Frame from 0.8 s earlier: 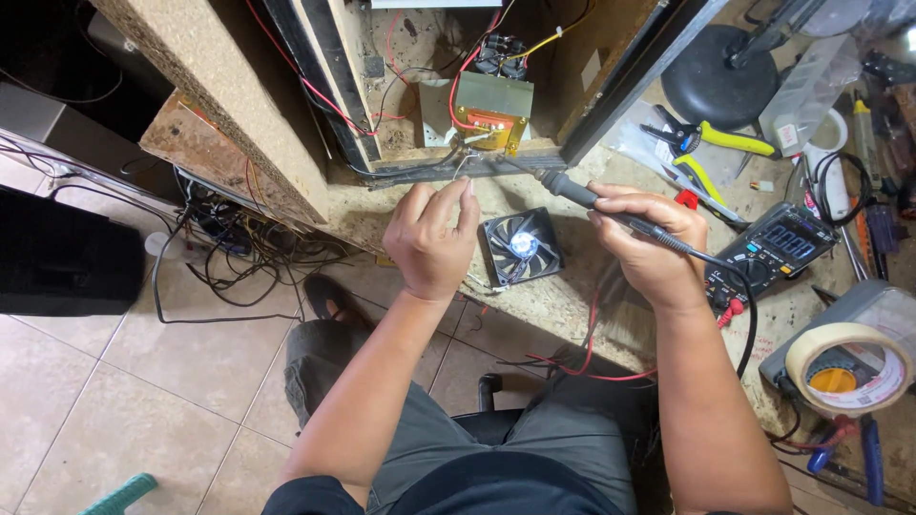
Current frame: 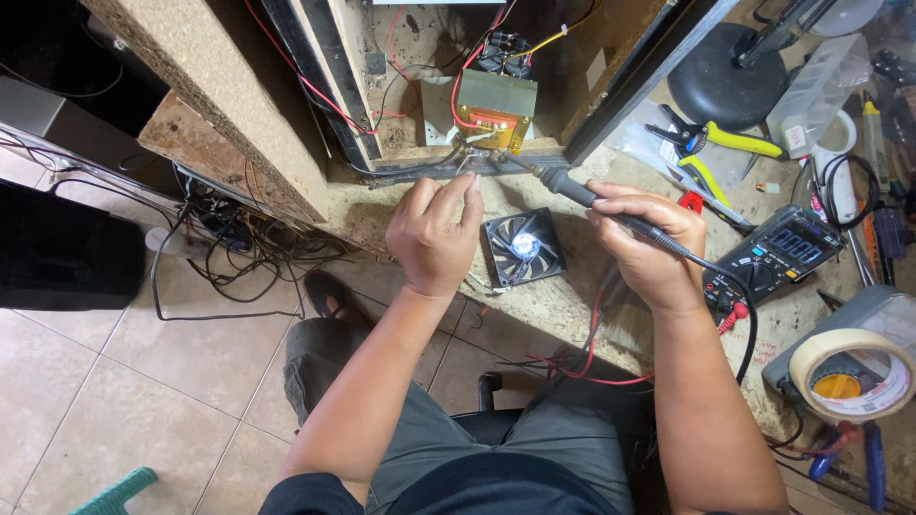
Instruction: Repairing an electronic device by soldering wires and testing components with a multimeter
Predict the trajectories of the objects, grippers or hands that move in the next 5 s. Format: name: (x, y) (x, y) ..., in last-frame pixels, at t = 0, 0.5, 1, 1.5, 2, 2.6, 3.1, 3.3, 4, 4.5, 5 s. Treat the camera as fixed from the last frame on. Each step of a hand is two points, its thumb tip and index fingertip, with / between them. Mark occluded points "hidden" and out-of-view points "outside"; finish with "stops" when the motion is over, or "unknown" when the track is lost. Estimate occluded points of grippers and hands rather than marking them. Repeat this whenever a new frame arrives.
grey-handled soldering iron: (584, 196) (582, 192) (584, 189) (582, 188) (582, 187) (581, 188) (587, 192) (586, 199) (579, 199) (580, 194) (610, 205)
left hand: (468, 183)/(471, 178) (468, 183)/(472, 178) (469, 182)/(472, 177) (474, 179)/(473, 175) (477, 178)/(475, 172) (477, 179)/(475, 171) (471, 175)/(468, 172) (468, 175)/(467, 174) (473, 177)/(471, 173) (475, 171)/(475, 169) (471, 170)/(454, 164)
right hand: (586, 213)/(592, 208) (589, 209)/(600, 199) (591, 202)/(604, 191) (595, 202)/(609, 190) (593, 202)/(610, 188) (596, 203)/(613, 189) (597, 209)/(614, 198) (595, 219)/(612, 209) (589, 219)/(600, 211) (590, 213)/(599, 208) (630, 230)/(638, 226)

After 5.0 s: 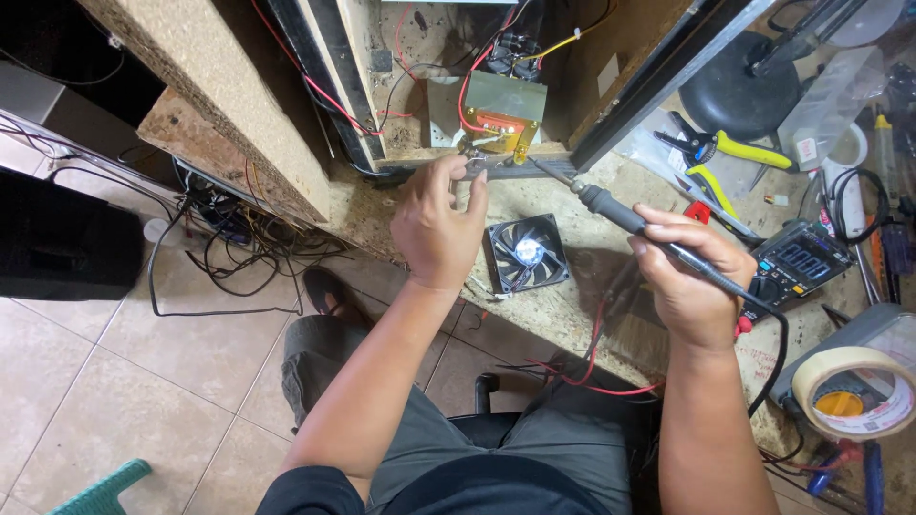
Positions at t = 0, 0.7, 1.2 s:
grey-handled soldering iron: (618, 213) outside outside
left hand: (478, 172)/(461, 166) (502, 175)/(463, 161) (497, 169)/(460, 157)
right hand: (638, 239)/(647, 236) outside outside

